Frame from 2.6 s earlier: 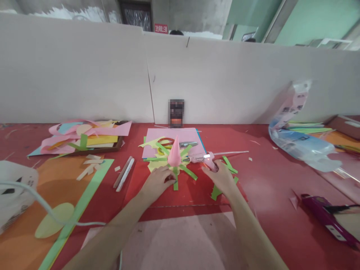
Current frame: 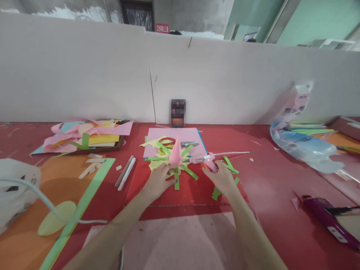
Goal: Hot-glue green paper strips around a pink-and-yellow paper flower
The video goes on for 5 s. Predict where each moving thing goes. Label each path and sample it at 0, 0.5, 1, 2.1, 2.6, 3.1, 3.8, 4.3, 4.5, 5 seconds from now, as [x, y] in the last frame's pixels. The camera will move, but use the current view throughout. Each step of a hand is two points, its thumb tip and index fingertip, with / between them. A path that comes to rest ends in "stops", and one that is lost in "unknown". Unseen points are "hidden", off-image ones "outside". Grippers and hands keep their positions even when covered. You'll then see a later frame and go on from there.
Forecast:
left hand: [175, 180]/[176, 171] [178, 180]/[176, 172] [177, 183]/[181, 174] [168, 184]/[179, 175] [167, 171]/[171, 167] [169, 175]/[175, 169] [169, 173]/[173, 162] [165, 170]/[166, 160] stops

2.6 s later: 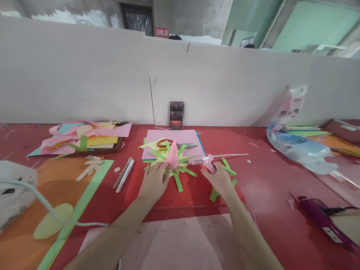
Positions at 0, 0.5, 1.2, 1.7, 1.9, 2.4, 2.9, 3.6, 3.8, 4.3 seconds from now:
left hand: [166, 173]/[170, 168] [168, 176]/[174, 171] [168, 174]/[172, 164] [164, 171]/[165, 162] [164, 171]/[164, 160] [165, 170]/[164, 160] [178, 184]/[183, 171] [177, 183]/[182, 172] [178, 184]/[182, 174] [179, 184]/[185, 181]

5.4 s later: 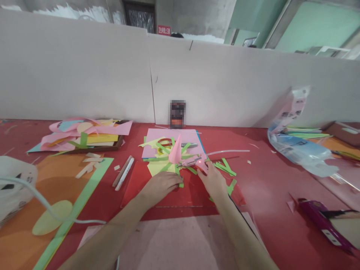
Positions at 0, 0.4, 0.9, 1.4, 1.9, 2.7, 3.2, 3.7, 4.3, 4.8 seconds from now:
pink hot glue gun: [199, 162] [199, 163] [200, 164] [200, 165] [201, 162] [207, 158] stops
left hand: [178, 184]/[184, 184] [178, 185]/[184, 186] [177, 185]/[184, 188] [177, 186]/[184, 188] [178, 187]/[185, 187] [176, 178]/[179, 170] [179, 182]/[180, 183] [177, 182]/[180, 173] stops
right hand: [200, 170]/[204, 165] [201, 172]/[204, 165] [202, 173]/[205, 167] [202, 174]/[205, 166] [201, 172]/[205, 167] [204, 167]/[210, 168] [205, 165]/[210, 166] [205, 166]/[210, 167] stops

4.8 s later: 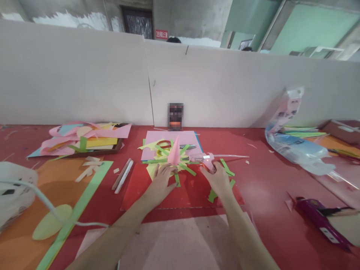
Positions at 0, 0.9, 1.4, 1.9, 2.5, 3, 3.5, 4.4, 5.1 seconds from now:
pink hot glue gun: [206, 159] [205, 160] [209, 158] [218, 155] [220, 154] [217, 155] [209, 158] [199, 164] [196, 165]
left hand: [174, 183]/[178, 173] [175, 183]/[174, 166] [176, 181]/[175, 169] [178, 139]/[175, 136] [179, 132]/[178, 134] [173, 150]/[172, 142] [174, 174]/[172, 168] [174, 179]/[173, 168] [173, 183]/[173, 183]
right hand: [202, 167]/[209, 170] [201, 167]/[209, 171] [205, 165]/[212, 168] [212, 161]/[218, 166] [215, 160]/[219, 165] [212, 161]/[218, 166] [205, 164]/[210, 169] [197, 172]/[202, 168] [196, 173]/[201, 167]

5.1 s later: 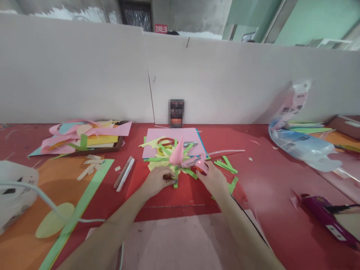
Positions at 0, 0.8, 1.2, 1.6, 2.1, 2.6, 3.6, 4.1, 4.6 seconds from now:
pink hot glue gun: [199, 163] [198, 163] [198, 163] [198, 165] [198, 165] [200, 166] [208, 157] stops
right hand: [199, 171]/[204, 164] [200, 170]/[204, 165] [200, 170]/[203, 165] [200, 173]/[203, 165] [200, 173]/[203, 165] [201, 174]/[204, 168] [206, 166]/[212, 167] [207, 166]/[212, 169] [206, 166]/[213, 170]

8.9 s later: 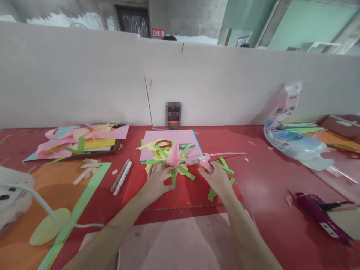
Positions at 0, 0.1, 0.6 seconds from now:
left hand: [176, 187]/[175, 170] [175, 187]/[174, 170] [174, 178]/[171, 170]

